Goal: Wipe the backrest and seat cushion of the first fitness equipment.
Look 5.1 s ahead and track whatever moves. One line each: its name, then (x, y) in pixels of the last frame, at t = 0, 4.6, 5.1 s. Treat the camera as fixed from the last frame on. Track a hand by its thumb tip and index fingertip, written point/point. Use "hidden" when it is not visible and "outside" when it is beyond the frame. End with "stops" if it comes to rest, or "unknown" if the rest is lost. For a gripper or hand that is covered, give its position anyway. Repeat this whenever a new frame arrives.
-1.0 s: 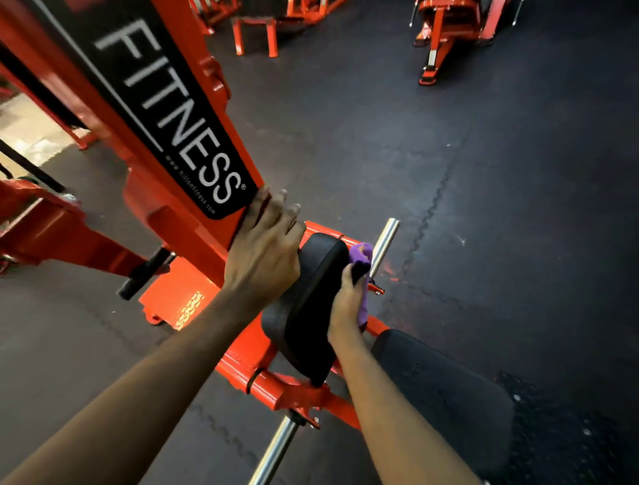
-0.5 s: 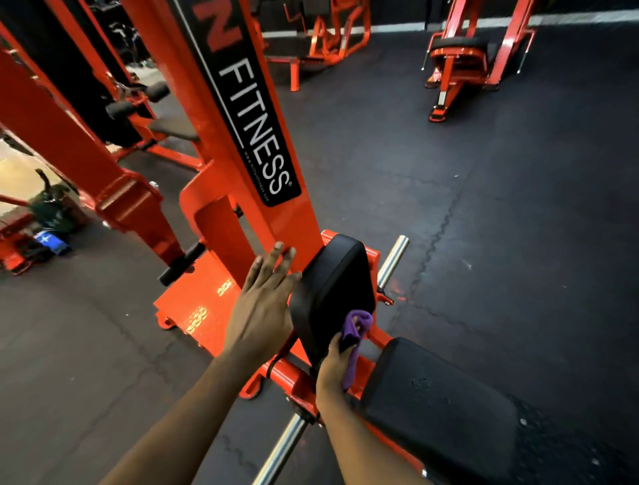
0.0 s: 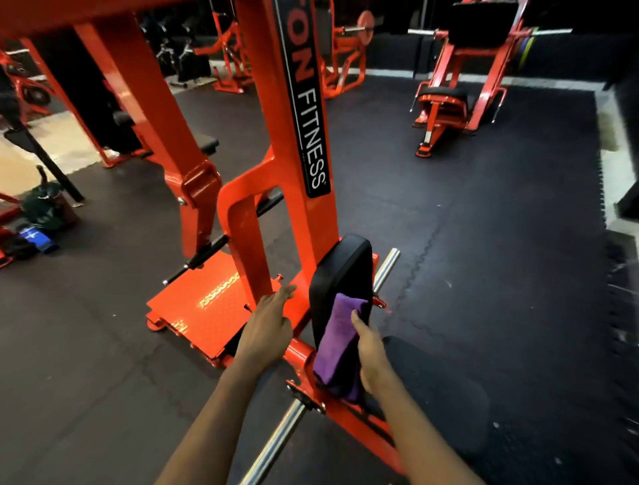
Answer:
purple and black cleaning cloth: (339, 342) (349, 353) (328, 304)
left hand: (280, 323)/(292, 287) (339, 357)/(327, 355) (335, 301)/(312, 288)
right hand: (346, 313)/(336, 312) (360, 238)/(353, 234) (360, 240)/(352, 236)

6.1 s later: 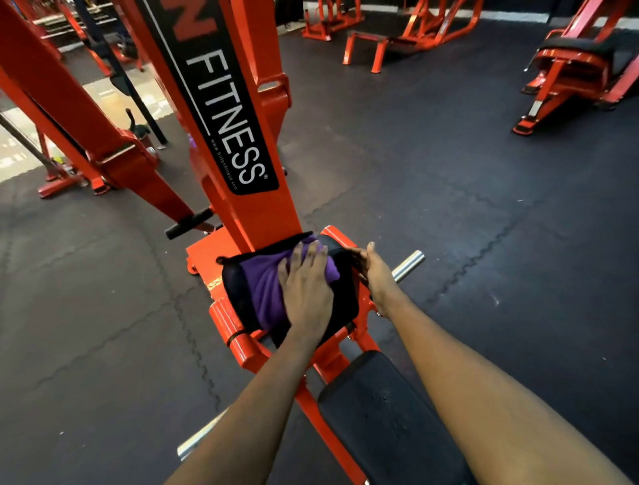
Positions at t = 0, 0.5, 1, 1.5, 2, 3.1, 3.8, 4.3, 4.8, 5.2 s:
purple and black cleaning cloth: (280, 282) (289, 327) (343, 434) outside outside (416, 478) (426, 468) (430, 462) (431, 461) (427, 448)
left hand: (322, 278)/(324, 250) (326, 326)/(331, 294) (338, 416)/(344, 403) outside (361, 464)/(380, 451) (338, 401)/(340, 379) (337, 404)/(339, 384) (335, 405)/(340, 386) (334, 404)/(341, 389) (333, 401)/(339, 395)
right hand: (368, 248)/(343, 257) (361, 285)/(351, 276) (358, 457)/(365, 423) outside outside (384, 449)/(427, 448) (415, 452)/(446, 447) (413, 452)/(446, 444) (422, 458)/(442, 442) (419, 439)/(434, 418)

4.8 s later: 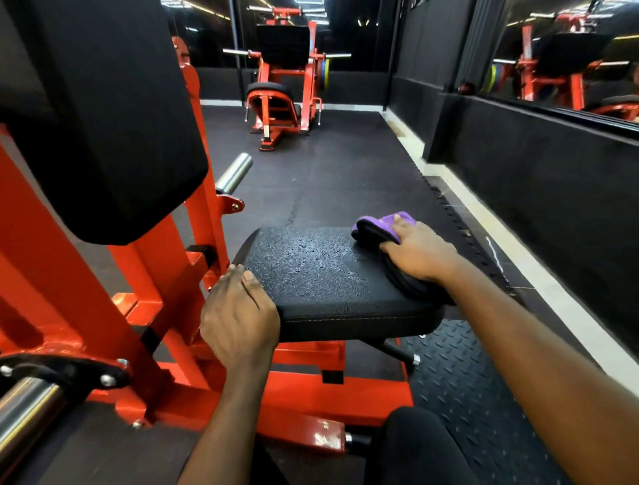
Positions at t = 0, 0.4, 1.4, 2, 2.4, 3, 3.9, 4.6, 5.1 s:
purple and black cleaning cloth: (394, 245) (380, 249) (364, 238) (350, 237) (378, 269) (371, 286) (353, 252) (325, 239) (314, 260)
left hand: (245, 276)/(242, 272) (241, 269)/(244, 277) (241, 259)/(247, 273) (237, 260)/(246, 273) (233, 265)/(244, 269) (234, 276)/(240, 264) (233, 279)/(239, 263) (225, 279)/(232, 267) (207, 296)/(212, 280)
right hand: (386, 244)/(388, 220) (369, 239)/(365, 216) (327, 243)/(320, 218) (309, 242)/(303, 217) (340, 285)/(322, 252) (317, 310)/(293, 278) (311, 265)/(305, 236) (273, 240)/(275, 219) (264, 276)/(253, 249)

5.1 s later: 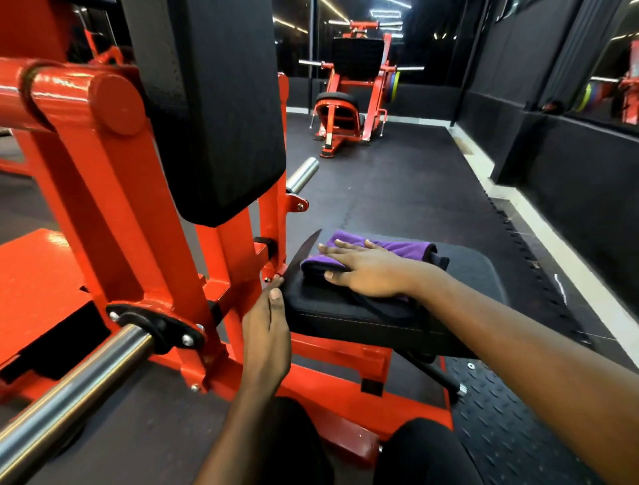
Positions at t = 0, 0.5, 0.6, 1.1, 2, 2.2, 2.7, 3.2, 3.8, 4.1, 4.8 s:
purple and black cleaning cloth: (374, 265) (409, 293) (383, 260) (324, 304) (311, 278) (310, 270) (330, 241) (322, 255) (363, 265) (410, 275) (377, 277)
left hand: (272, 283)/(277, 269) (280, 277)/(289, 237) (312, 263)/(320, 210) (321, 264)/(313, 244) (334, 260)/(323, 237) (338, 262)/(330, 237) (337, 242)/(330, 223) (348, 249)/(341, 229) (432, 267)/(426, 246) (454, 264)/(423, 248) (310, 280)/(321, 264)
right hand: (325, 273)/(317, 247) (362, 265)/(354, 249) (372, 231)/(373, 215) (476, 268)/(477, 267) (492, 280)/(505, 268) (491, 280)/(503, 267) (489, 279)/(501, 266) (490, 280)/(504, 266) (506, 283)/(504, 270) (507, 279)/(497, 274) (334, 263)/(367, 239)

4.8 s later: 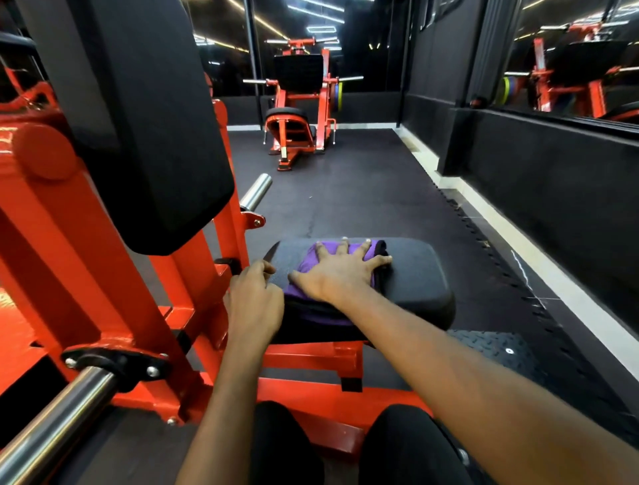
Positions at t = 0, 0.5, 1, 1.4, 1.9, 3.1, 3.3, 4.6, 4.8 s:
purple and black cleaning cloth: (334, 277) (425, 286) (441, 282) (435, 291) (429, 267) (357, 247) (383, 244) (270, 279) (277, 273)
left hand: (268, 290)/(278, 273) (295, 282)/(301, 283) (311, 271)/(308, 274) (313, 273)/(307, 272) (312, 273)/(308, 272) (259, 280)/(269, 274) (259, 280)/(269, 273) (179, 328)/(186, 334) (181, 343)/(180, 358)
right hand: (291, 271)/(321, 244) (415, 258)/(419, 237) (428, 249)/(419, 250) (426, 258)/(427, 246) (409, 240)/(408, 236) (325, 229)/(335, 236) (346, 229)/(357, 239) (227, 286)/(238, 287) (221, 304)/(231, 301)

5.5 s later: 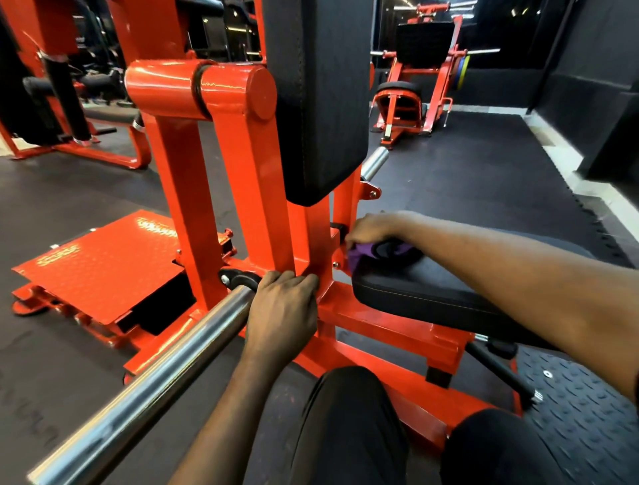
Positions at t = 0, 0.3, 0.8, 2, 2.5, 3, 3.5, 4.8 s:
purple and black cleaning cloth: (381, 251) (391, 249) (395, 284) (431, 306) (409, 301) (416, 307) (479, 318) (603, 280)
left hand: (308, 296)/(309, 300) (309, 286)/(309, 291) (305, 276)/(309, 278) (302, 286)/(303, 284) (306, 280)/(308, 281) (315, 278)/(317, 281) (377, 273)/(385, 263) (472, 247)/(459, 245)
right hand: (351, 244)/(359, 251) (342, 260)/(351, 267) (370, 327)/(351, 310) (410, 331)/(367, 303) (379, 316)/(345, 286) (377, 317)/(371, 278) (419, 290)/(441, 259) (577, 254)/(558, 253)

